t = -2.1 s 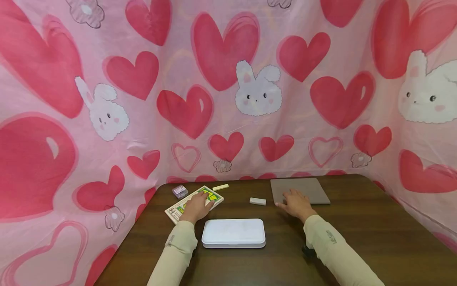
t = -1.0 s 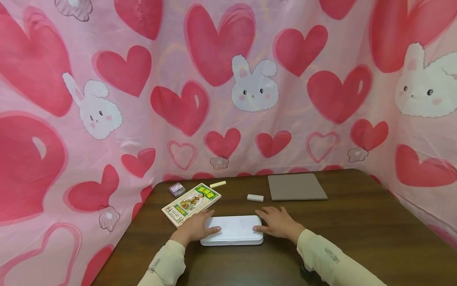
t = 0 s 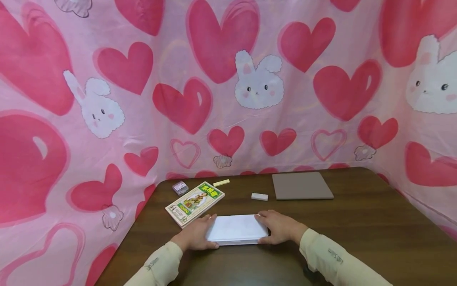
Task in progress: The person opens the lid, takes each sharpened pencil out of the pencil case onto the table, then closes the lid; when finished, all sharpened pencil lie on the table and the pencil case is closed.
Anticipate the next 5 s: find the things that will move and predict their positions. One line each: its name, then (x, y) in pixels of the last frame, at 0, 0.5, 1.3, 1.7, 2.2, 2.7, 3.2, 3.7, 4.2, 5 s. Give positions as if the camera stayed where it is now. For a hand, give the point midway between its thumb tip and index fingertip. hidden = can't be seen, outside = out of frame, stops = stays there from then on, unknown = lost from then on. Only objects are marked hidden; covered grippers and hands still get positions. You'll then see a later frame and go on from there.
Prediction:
right hand: (257, 232) (256, 232) (255, 224) (255, 218) (255, 206) (254, 195) (256, 195) (258, 224) (257, 229) (267, 220)

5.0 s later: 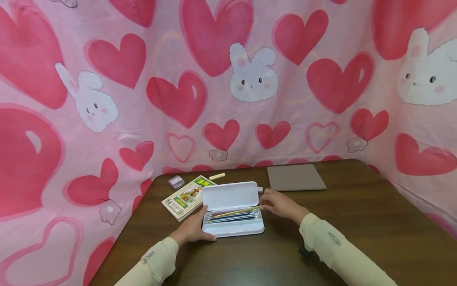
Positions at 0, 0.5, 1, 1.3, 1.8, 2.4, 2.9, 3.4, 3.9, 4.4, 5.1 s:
yellow pencil: (237, 211) (274, 203) (283, 203) (283, 204) (283, 206) (289, 204) stops
right hand: (262, 210) (296, 203) (306, 204) (305, 205) (303, 206) (272, 205) (258, 213) (256, 219) stops

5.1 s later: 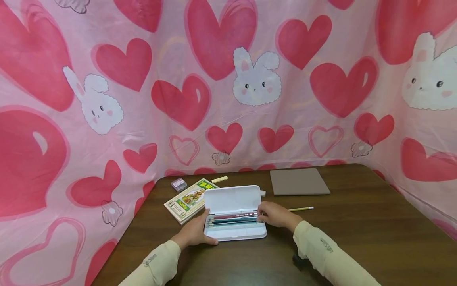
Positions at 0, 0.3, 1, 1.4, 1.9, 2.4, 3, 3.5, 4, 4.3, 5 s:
teal pencil: (236, 221) (242, 219) (264, 213) (279, 213) (289, 214) (291, 216) (292, 216) (282, 216) stops
right hand: (259, 221) (265, 220) (289, 214) (303, 215) (314, 216) (319, 218) (318, 221) (314, 219) (287, 216) (268, 218) (258, 225)

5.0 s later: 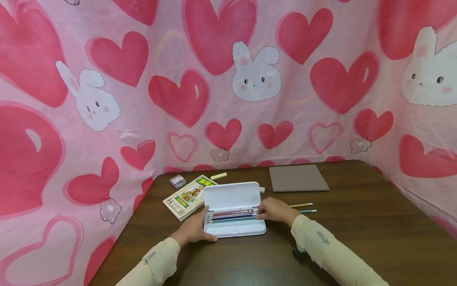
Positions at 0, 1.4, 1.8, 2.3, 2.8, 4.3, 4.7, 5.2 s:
dark blue pencil: (233, 218) (235, 218) (242, 216) (258, 210) (277, 211) (294, 220) (293, 220) (286, 220)
right hand: (257, 222) (258, 219) (267, 216) (283, 212) (302, 213) (323, 222) (321, 223) (314, 220)

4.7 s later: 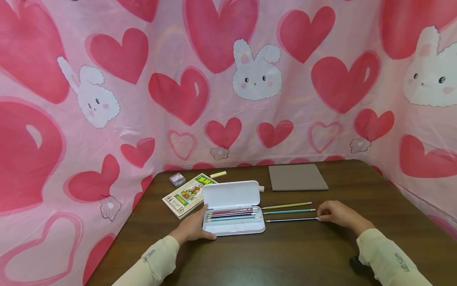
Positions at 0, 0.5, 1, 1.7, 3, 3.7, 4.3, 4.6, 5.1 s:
right hand: (320, 222) (313, 220) (300, 215) (280, 212) (261, 216) (256, 219) stops

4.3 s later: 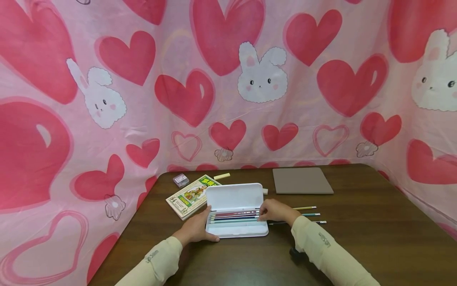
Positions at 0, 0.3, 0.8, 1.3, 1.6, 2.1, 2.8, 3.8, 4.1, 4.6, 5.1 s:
teal pencil: (235, 220) (235, 220) (235, 220) (236, 220) (237, 221) (242, 214) (261, 215) (285, 226) (292, 228) (297, 229) (298, 229)
right hand: (260, 223) (262, 223) (262, 224) (262, 225) (262, 224) (265, 214) (286, 215) (312, 226) (319, 229) (327, 230) (327, 232)

